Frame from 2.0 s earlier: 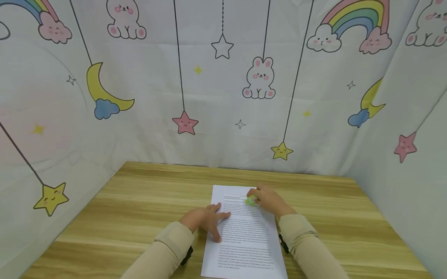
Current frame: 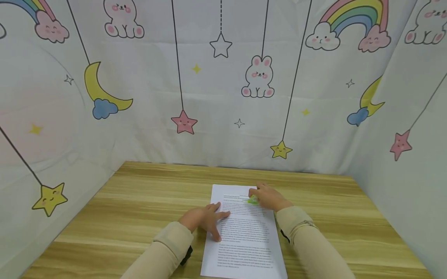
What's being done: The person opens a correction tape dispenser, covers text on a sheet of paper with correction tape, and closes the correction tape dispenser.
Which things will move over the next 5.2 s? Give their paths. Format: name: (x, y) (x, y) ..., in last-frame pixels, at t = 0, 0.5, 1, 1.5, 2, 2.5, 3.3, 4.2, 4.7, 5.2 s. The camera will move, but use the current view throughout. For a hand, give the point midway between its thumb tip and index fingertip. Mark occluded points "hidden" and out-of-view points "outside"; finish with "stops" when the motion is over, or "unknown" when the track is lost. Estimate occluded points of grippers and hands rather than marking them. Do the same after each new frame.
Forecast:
green correction tape dispenser: (253, 200) (258, 200) (262, 200) (265, 196) (257, 198) (234, 201) (229, 201) (229, 201) (233, 202) (238, 201)
right hand: (249, 196) (255, 197) (258, 197) (262, 193) (253, 195) (230, 197) (226, 198) (227, 197) (231, 198) (236, 199)

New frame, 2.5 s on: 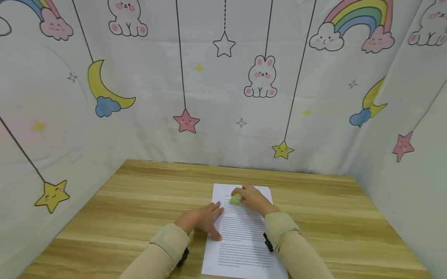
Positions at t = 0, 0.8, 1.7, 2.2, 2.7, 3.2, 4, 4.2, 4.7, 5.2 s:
green correction tape dispenser: (235, 200) (230, 200) (231, 201) (235, 201) (240, 201) (244, 202) (257, 199) stops
right hand: (232, 196) (227, 197) (228, 197) (232, 197) (237, 198) (241, 198) (252, 198) stops

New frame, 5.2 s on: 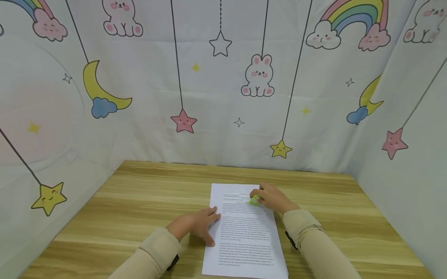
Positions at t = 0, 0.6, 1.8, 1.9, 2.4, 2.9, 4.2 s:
green correction tape dispenser: (254, 201) (255, 201) (259, 202) (260, 202) (267, 202) (269, 202) (244, 201)
right hand: (249, 197) (249, 199) (255, 199) (256, 200) (263, 199) (265, 199) (240, 198)

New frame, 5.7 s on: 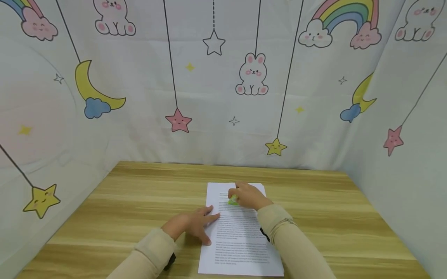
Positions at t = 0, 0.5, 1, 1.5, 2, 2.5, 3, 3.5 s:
green correction tape dispenser: (233, 201) (233, 201) (234, 201) (235, 201) (236, 201) (241, 201) (244, 201) (248, 199)
right hand: (229, 197) (229, 198) (230, 198) (231, 198) (233, 197) (237, 197) (241, 198) (244, 196)

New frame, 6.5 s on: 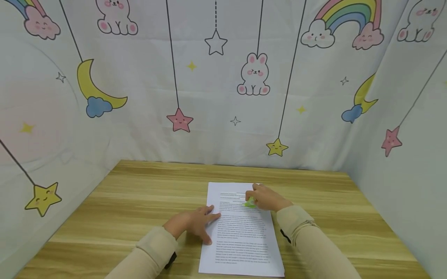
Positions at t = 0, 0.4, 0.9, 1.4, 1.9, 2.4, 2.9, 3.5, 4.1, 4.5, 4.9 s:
green correction tape dispenser: (250, 203) (254, 204) (260, 203) (265, 204) (268, 203) (263, 199) (245, 199) (228, 201) (225, 204) stops
right hand: (247, 200) (251, 200) (256, 201) (262, 201) (265, 199) (259, 196) (242, 195) (225, 198) (222, 200) stops

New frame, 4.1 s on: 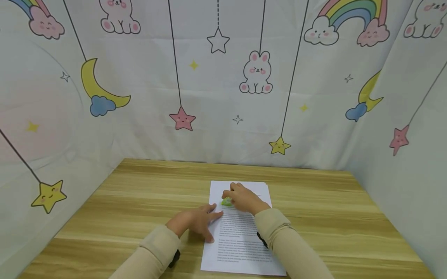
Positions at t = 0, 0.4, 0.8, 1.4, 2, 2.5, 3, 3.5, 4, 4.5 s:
green correction tape dispenser: (227, 202) (227, 202) (227, 203) (230, 203) (236, 203) (240, 203) (242, 202) (253, 196) (253, 202) (248, 203)
right hand: (224, 199) (224, 198) (224, 198) (227, 197) (233, 198) (236, 198) (238, 198) (250, 194) (249, 198) (243, 199)

